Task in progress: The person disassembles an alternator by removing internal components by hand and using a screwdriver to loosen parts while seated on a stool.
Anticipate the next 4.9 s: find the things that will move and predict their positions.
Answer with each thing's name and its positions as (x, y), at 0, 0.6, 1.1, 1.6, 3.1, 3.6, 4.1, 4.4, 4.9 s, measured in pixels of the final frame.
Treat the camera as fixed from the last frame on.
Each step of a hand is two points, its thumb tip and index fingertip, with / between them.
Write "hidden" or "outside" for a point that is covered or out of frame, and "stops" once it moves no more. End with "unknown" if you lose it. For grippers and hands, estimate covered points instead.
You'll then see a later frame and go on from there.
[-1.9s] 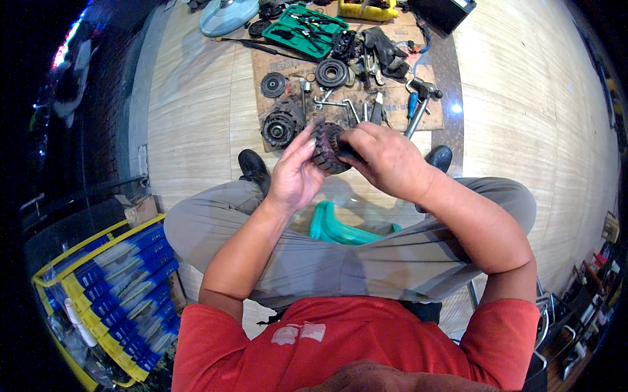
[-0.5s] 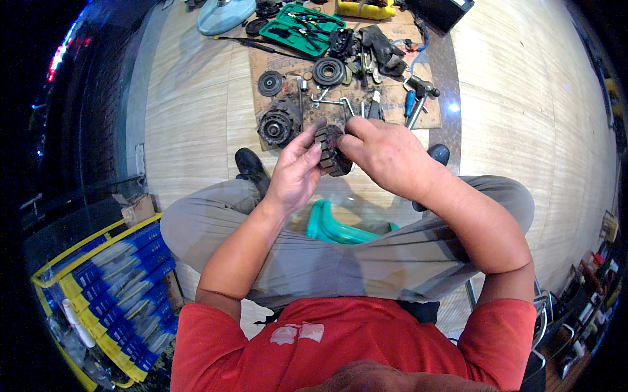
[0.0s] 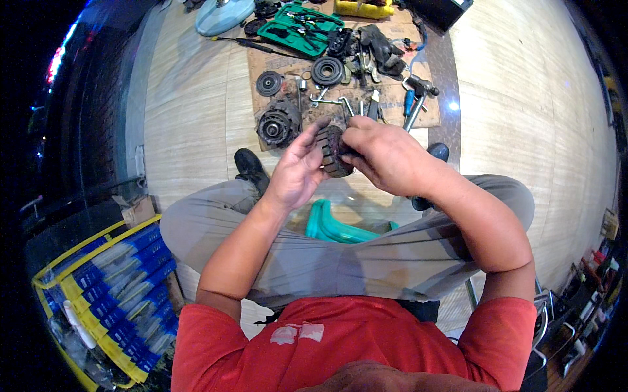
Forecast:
dark slotted rotor with copper windings: (334, 151) (328, 145) (333, 149) (329, 147) (323, 149) (321, 147) (323, 147) (330, 148) (334, 147)
left hand: (320, 149)/(329, 118) (345, 173)/(321, 116) (350, 176)/(330, 118) (342, 168)/(317, 119) (342, 174)/(314, 121) (342, 166)/(311, 123) (338, 159)/(311, 124) (324, 148)/(316, 130) (315, 149)/(316, 134)
right hand: (353, 160)/(353, 150) (353, 155)/(359, 145) (351, 152)/(353, 155) (349, 144)/(349, 145) (353, 132)/(357, 137) (353, 138)/(356, 142) (347, 152)/(350, 150) (350, 136)/(348, 137) (351, 125)/(347, 132)

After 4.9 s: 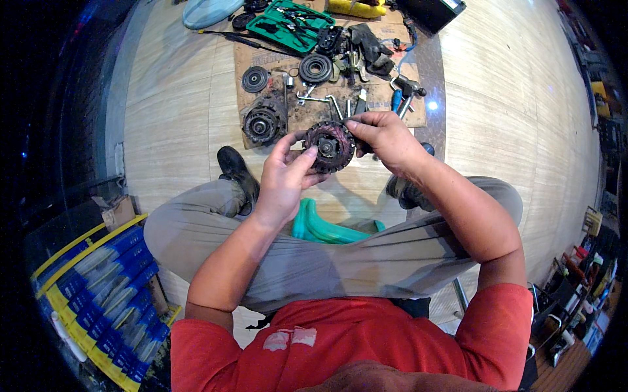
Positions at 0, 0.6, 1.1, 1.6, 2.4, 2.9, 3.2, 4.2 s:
left hand: (310, 148)/(309, 133) (302, 148)/(305, 133) (302, 146)/(305, 131) (303, 146)/(308, 133) (311, 152)/(308, 132) (306, 145)/(304, 128) (303, 143)/(303, 131) (299, 141)/(309, 136)

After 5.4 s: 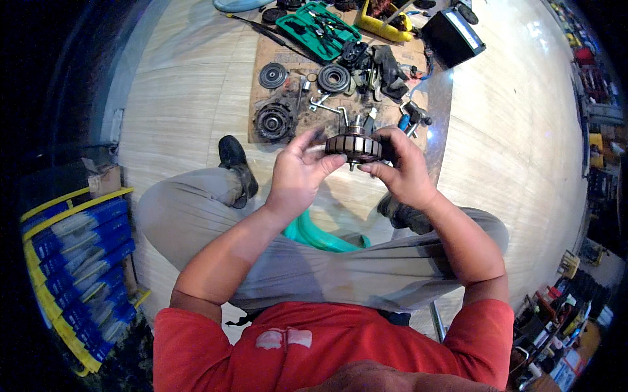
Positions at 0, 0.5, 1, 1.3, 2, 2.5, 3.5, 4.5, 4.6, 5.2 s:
dark slotted rotor with copper windings: (353, 147) (358, 150) (358, 151) (359, 152) (341, 141) (344, 142) (342, 145) (344, 142) (343, 145) (341, 148)
left hand: (341, 156)/(330, 130) (349, 175)/(341, 128) (354, 182)/(339, 128) (353, 183)/(341, 127) (342, 166)/(323, 118) (344, 169)/(328, 120) (344, 168)/(324, 125) (331, 153)/(322, 123) (322, 148)/(320, 126) (316, 144)/(318, 127)
right hand: (363, 169)/(373, 142) (380, 161)/(378, 135) (382, 159)/(376, 126) (383, 157)/(373, 125) (382, 149)/(385, 134) (363, 172)/(370, 153) (363, 168)/(370, 157) (365, 160)/(364, 131) (365, 158)/(363, 129) (370, 152)/(362, 133)

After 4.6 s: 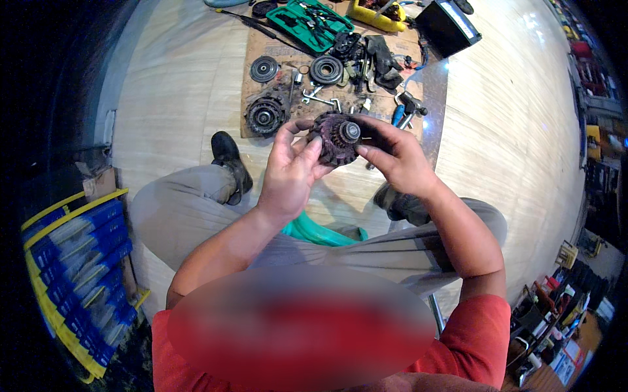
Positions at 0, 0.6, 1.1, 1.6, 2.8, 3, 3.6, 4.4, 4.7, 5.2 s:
left hand: (314, 142)/(311, 120) (307, 138)/(309, 121) (299, 133)/(310, 120) (298, 133)/(310, 121) (301, 133)/(322, 121) (302, 134)/(327, 121) (308, 140)/(317, 114) (311, 140)/(326, 116) (313, 139)/(326, 117) (309, 136)/(323, 120)
right hand: (359, 152)/(357, 122) (364, 145)/(355, 126) (366, 147)/(357, 131) (365, 149)/(357, 132) (356, 155)/(350, 136) (356, 156)/(352, 137) (364, 161)/(365, 155) (358, 162)/(366, 158) (360, 161)/(367, 158) (356, 160)/(359, 154)

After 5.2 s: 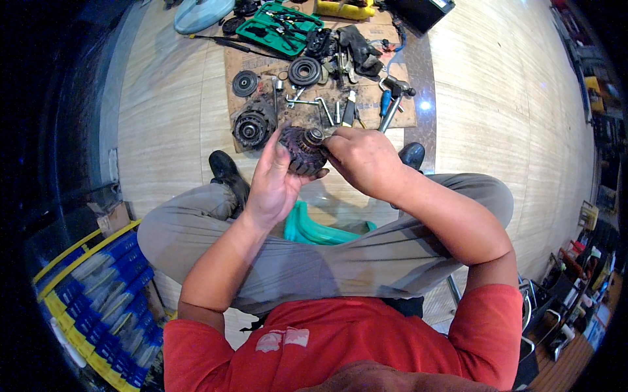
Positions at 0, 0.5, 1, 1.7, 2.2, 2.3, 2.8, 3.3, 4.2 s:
dark slotted rotor with copper windings: (304, 150) (300, 150) (301, 151) (296, 158) (278, 160) (271, 157) (264, 146) (258, 146) (281, 157)
pliers with yellow and black handles: (358, 115) (358, 115) (358, 115) (358, 115) (358, 115) (358, 115) (359, 115) (347, 96) (287, 176)
left hand: (278, 143)/(294, 123) (268, 140)/(294, 124) (276, 144)/(289, 123) (278, 149)/(283, 130) (253, 146)/(279, 138) (244, 144)/(275, 137) (229, 139)/(266, 123) (220, 139)/(261, 120) (237, 136)/(297, 133)
right hand: (333, 157)/(335, 150) (330, 162)/(328, 156) (325, 160)/(329, 151) (317, 166)/(322, 167) (347, 117)/(351, 114) (379, 109)/(385, 105) (355, 137)/(367, 125) (351, 101)/(353, 101) (338, 149)/(314, 128)

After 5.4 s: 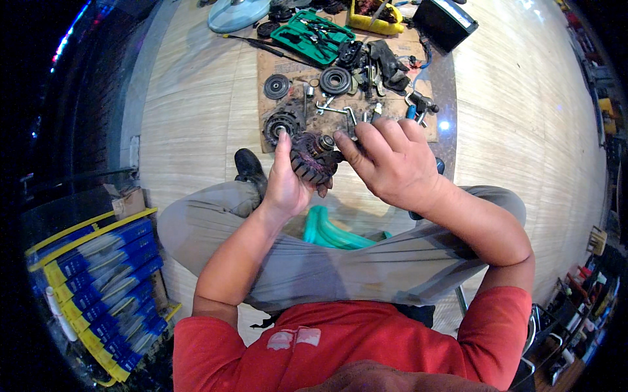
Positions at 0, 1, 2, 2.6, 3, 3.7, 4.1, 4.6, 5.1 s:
dark slotted rotor with copper windings: (315, 157) (309, 151) (304, 148) (311, 146) (308, 146) (305, 144) (311, 146) stops
pliers with yellow and black handles: (341, 155) (337, 153) (332, 144) (342, 146) (339, 147) (340, 141) (343, 148) (345, 154) (357, 125)
left hand: (281, 133)/(327, 142) (276, 134)/(312, 125) (270, 132)/(315, 125) (282, 135)/(301, 114) (283, 136)/(297, 114) (271, 132)/(312, 124) (282, 135)/(312, 123) (296, 145)/(302, 113) (293, 145)/(305, 116)
right hand: (361, 162)/(346, 135) (361, 159)/(348, 138) (359, 145)/(350, 132) (333, 164)/(339, 152) (335, 159)/(339, 149) (329, 155)/(332, 145) (334, 163)/(333, 150) (340, 164)/(339, 150) (343, 145)/(354, 128)

